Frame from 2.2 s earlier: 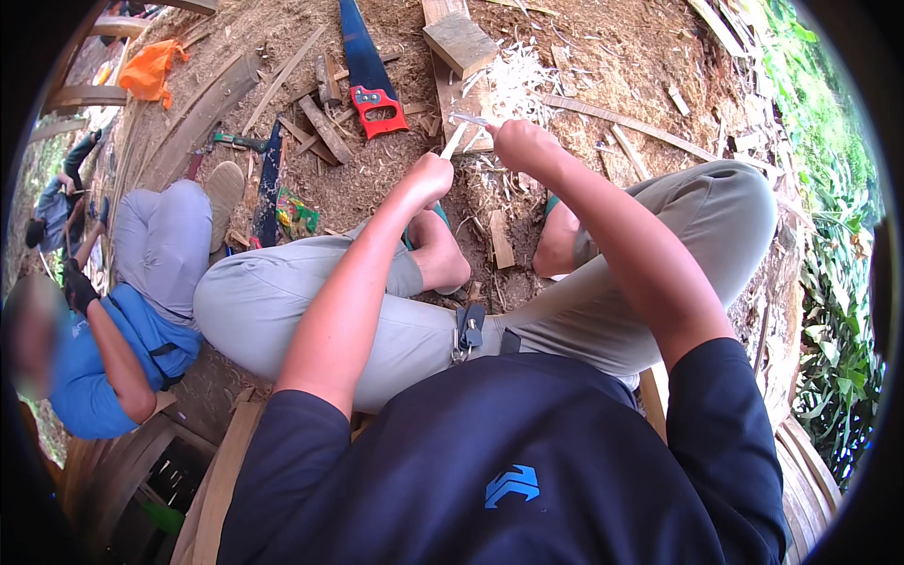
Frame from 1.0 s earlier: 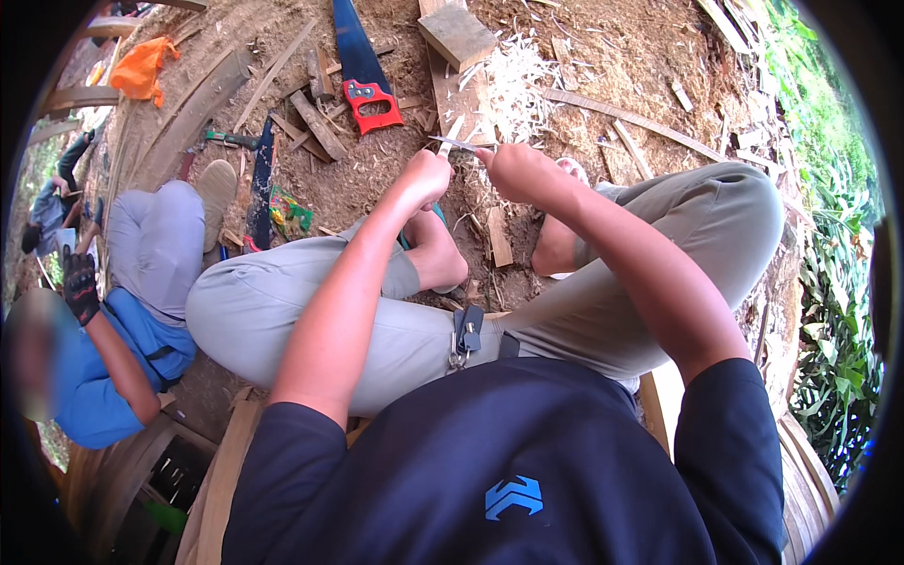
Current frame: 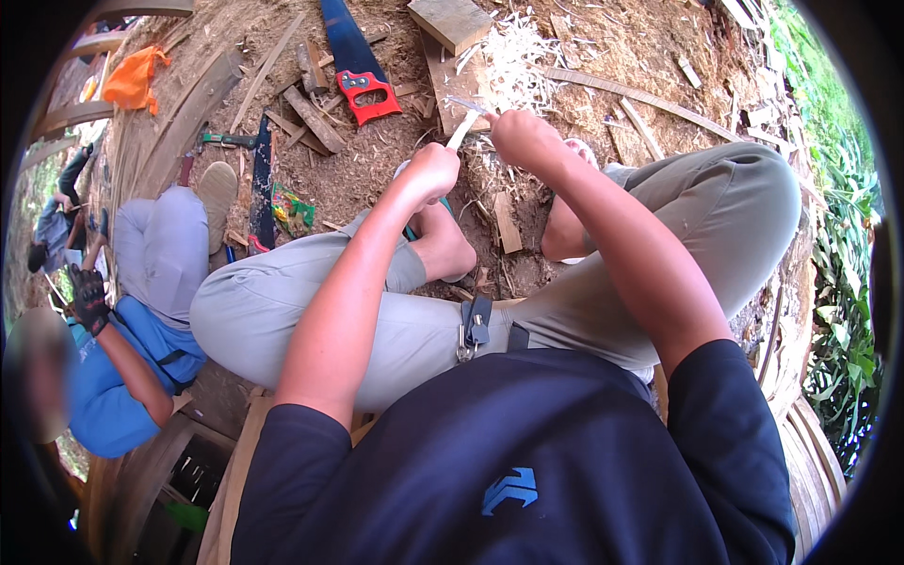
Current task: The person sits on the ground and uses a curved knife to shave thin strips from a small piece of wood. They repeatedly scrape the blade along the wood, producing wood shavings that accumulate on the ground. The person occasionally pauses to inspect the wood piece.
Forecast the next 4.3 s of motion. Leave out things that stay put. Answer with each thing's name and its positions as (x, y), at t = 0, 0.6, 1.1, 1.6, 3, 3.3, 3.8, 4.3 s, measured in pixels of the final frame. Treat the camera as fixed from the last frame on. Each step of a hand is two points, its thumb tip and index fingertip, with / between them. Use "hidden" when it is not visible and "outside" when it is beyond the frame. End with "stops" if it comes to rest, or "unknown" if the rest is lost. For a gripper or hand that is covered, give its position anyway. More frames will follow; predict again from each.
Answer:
curved knife: (476, 107) (463, 140) (448, 131) (455, 128) outside outside outside outside
thin pale wooden stick: (458, 136) (444, 131) (442, 130) (442, 132) (470, 69) (476, 69) (481, 78) (489, 77)
left hand: (447, 153)/(448, 171) (445, 154)/(441, 161) (439, 151)/(438, 160) (443, 145)/(443, 168) (439, 92)/(446, 118) (452, 78)/(479, 108) (472, 74)/(489, 112) (474, 98)/(499, 100)
right hand: (488, 126)/(507, 136) (479, 158)/(506, 162) (464, 145)/(484, 158) (473, 137)/(494, 152) outside/(543, 32) (508, 7)/(547, 10) (503, 30)/(538, 26) (518, 21)/(537, 25)

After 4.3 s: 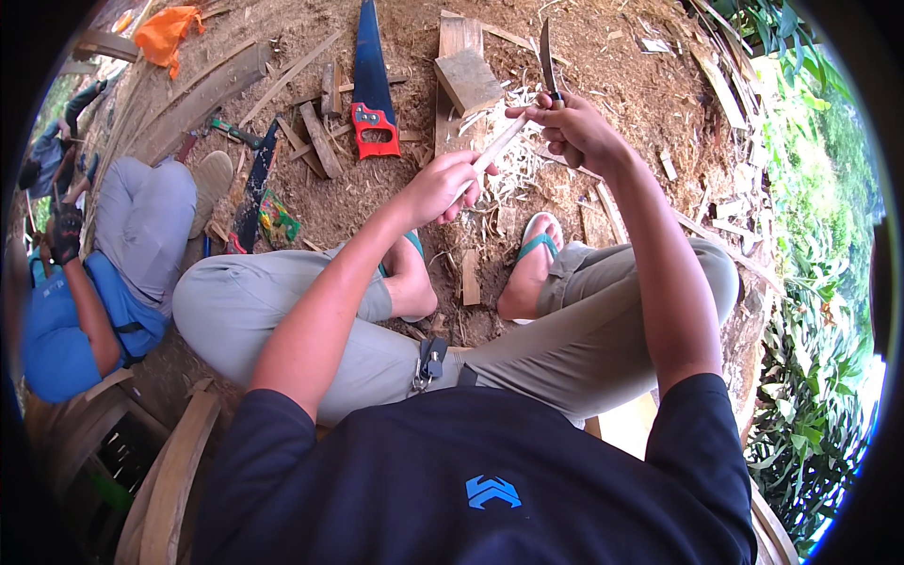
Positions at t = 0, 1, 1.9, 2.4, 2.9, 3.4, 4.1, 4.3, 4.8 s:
curved knife: (548, 73) (449, 186) (443, 181) (458, 169) (458, 192) (433, 180) (464, 196) (455, 185) (467, 187)
thin pale wooden stick: (490, 153) (443, 176) (441, 175) (439, 171) (448, 182) (444, 181) (452, 194) stops
left hand: (473, 169)/(493, 174) (439, 183)/(441, 210) (434, 185)/(435, 206) (435, 179)/(438, 208) (448, 196)/(446, 216) (440, 195)/(438, 213) (454, 202)/(445, 216) stops
right hand: (529, 107)/(543, 114) (469, 192)/(496, 212) (460, 192)/(481, 206) (474, 183)/(494, 196) (468, 208)/(489, 222) (446, 195)/(463, 207) (472, 210)/(490, 225) (466, 197)/(483, 215) (476, 203)/(492, 218)

